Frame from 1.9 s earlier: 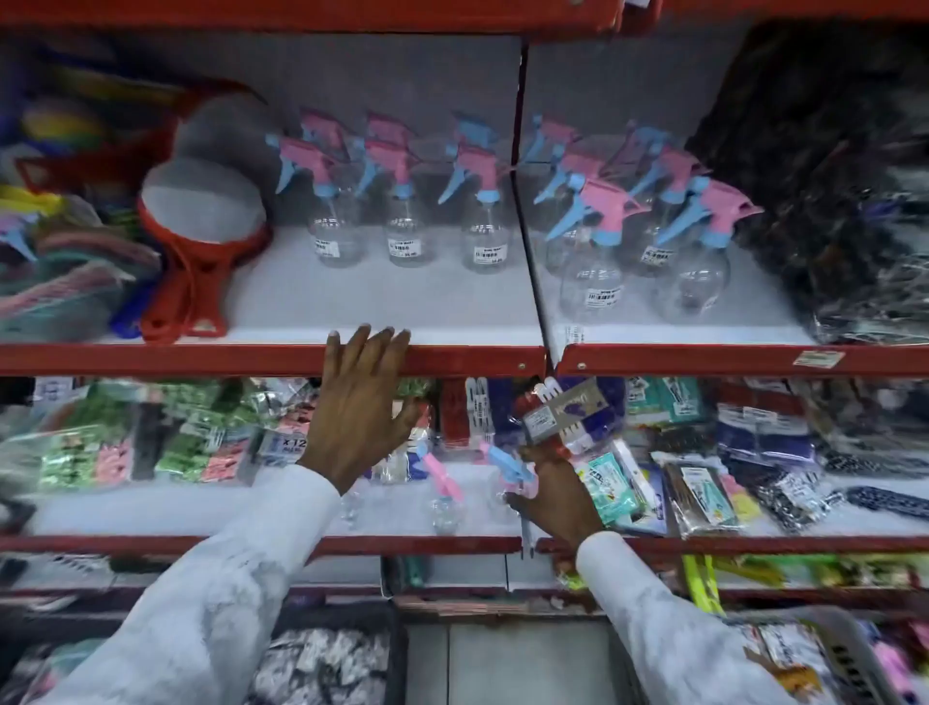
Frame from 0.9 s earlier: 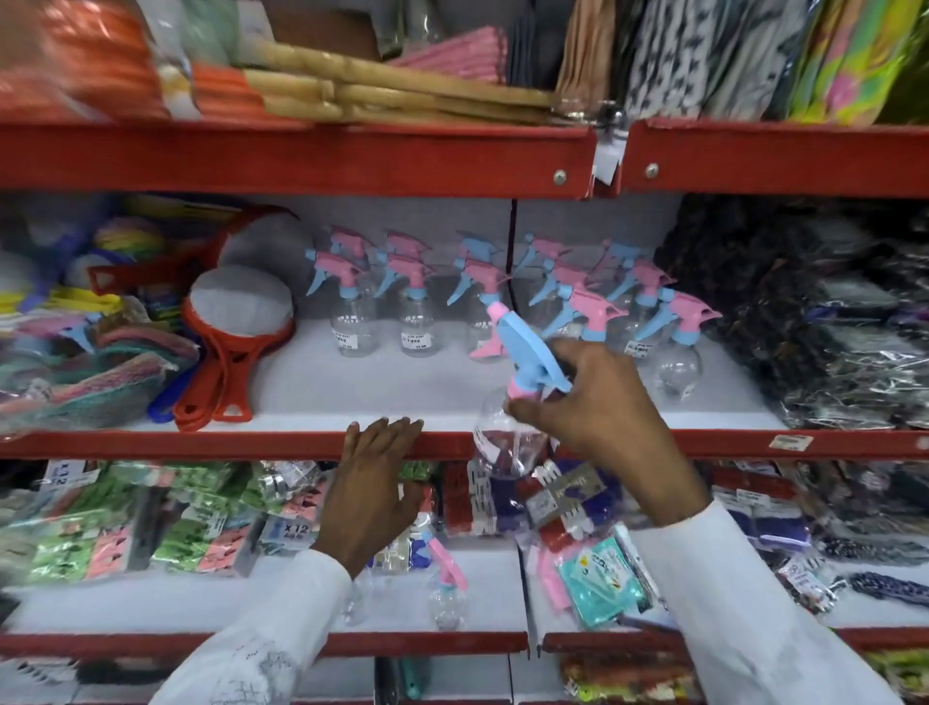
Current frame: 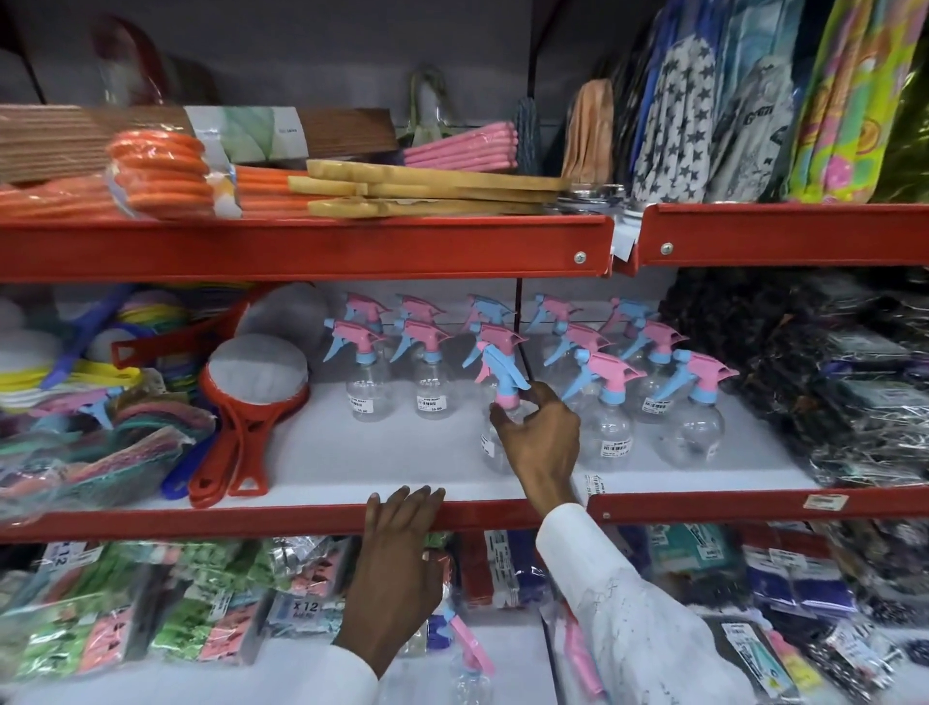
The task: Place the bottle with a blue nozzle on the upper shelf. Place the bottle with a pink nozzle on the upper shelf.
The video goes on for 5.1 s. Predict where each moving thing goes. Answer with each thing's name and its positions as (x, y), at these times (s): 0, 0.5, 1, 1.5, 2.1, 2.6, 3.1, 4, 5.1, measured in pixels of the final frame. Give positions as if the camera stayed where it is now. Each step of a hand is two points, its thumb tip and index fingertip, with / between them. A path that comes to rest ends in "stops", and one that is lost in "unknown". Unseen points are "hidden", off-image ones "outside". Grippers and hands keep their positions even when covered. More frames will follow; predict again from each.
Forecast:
clear spray bottle with pink nozzle: (472, 669) (472, 669) (472, 669) (472, 669) (446, 618) (394, 409) (403, 415) (407, 415) (344, 430)
left hand: (428, 562)/(442, 492) (429, 564)/(442, 490) (430, 564)/(441, 491) (372, 563)/(387, 495) (322, 549)/(337, 493) (309, 554)/(332, 498) (305, 555)/(331, 498) (309, 556)/(332, 499) (302, 565)/(329, 497)
right hand: (493, 402)/(516, 385) (501, 393)/(534, 380) (502, 399)/(543, 381) (479, 646)/(490, 599) (447, 626)/(465, 614) (388, 408)/(411, 386) (400, 401)/(420, 391) (408, 393)/(448, 367) (343, 658)/(362, 630)

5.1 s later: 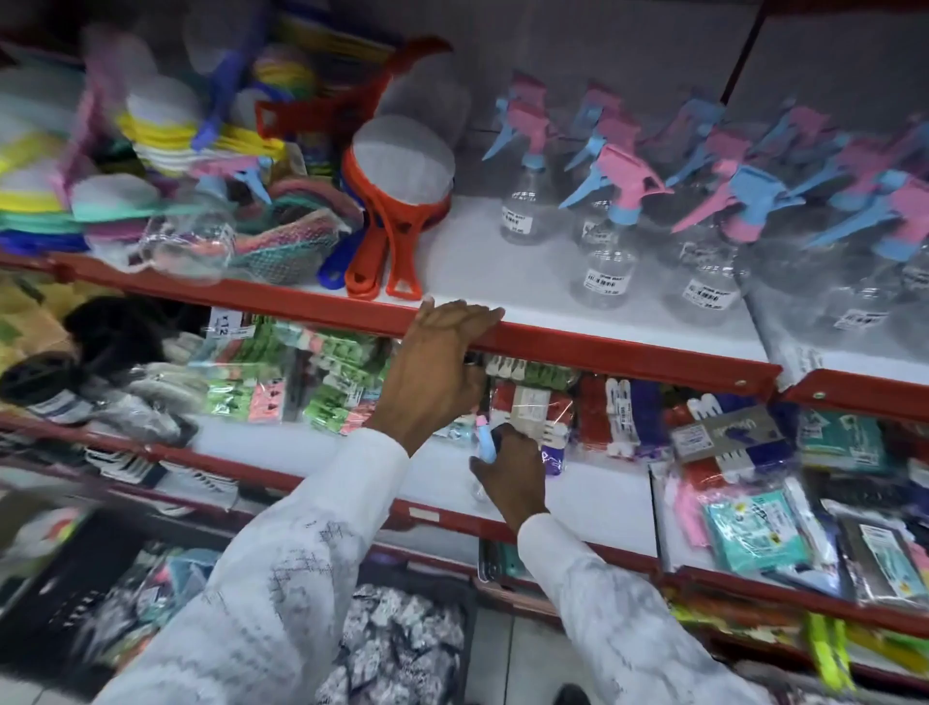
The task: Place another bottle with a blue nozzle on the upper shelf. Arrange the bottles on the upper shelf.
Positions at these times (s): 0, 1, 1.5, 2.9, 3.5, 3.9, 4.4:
clear spray bottle with blue nozzle: (486, 462) (515, 211) (502, 219) (509, 221) (515, 220) stops
left hand: (467, 374)/(497, 313) (416, 364)/(443, 306) (416, 363)/(446, 302) (418, 363)/(447, 302) (506, 277)/(500, 257) (509, 273)/(502, 252) (591, 294)/(572, 257)
right hand: (474, 462)/(490, 444) (523, 159)/(536, 145) (495, 164)/(517, 156) (497, 196)/(531, 187) (526, 277)/(543, 251) (529, 272)/(551, 246) (639, 293)/(651, 272)

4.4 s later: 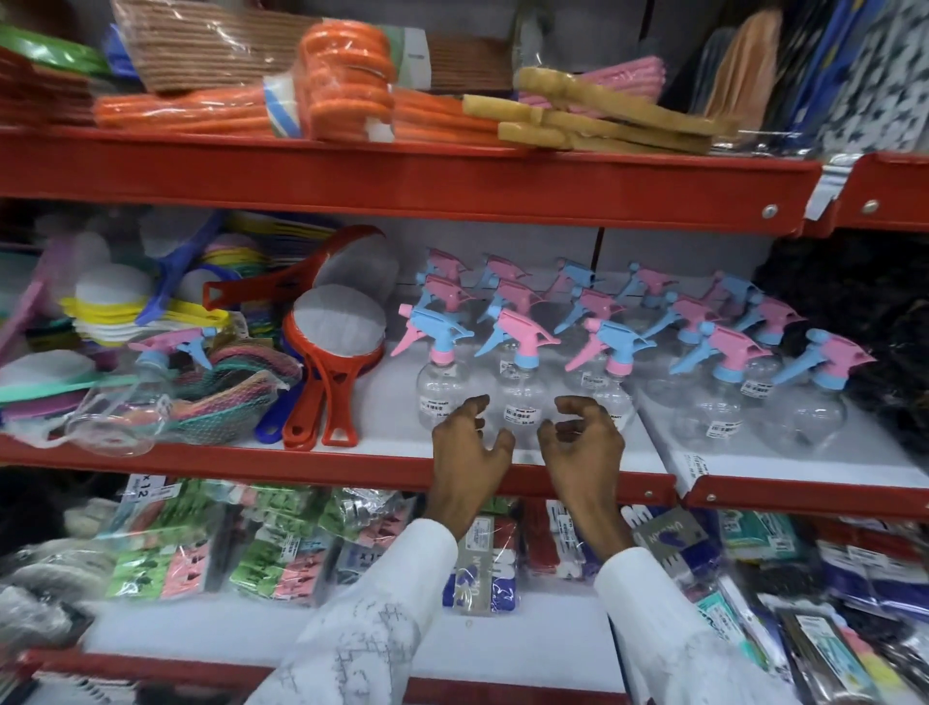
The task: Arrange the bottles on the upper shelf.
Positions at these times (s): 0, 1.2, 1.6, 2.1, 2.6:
left hand: (507, 429)/(488, 397) (515, 419)/(508, 395) (619, 425)/(591, 398) (612, 425)/(611, 405) (608, 422)/(610, 403)
right hand: (547, 423)/(554, 404) (587, 431)/(584, 406) (645, 427)/(648, 397) (644, 424)/(635, 399) (640, 427)/(635, 404)

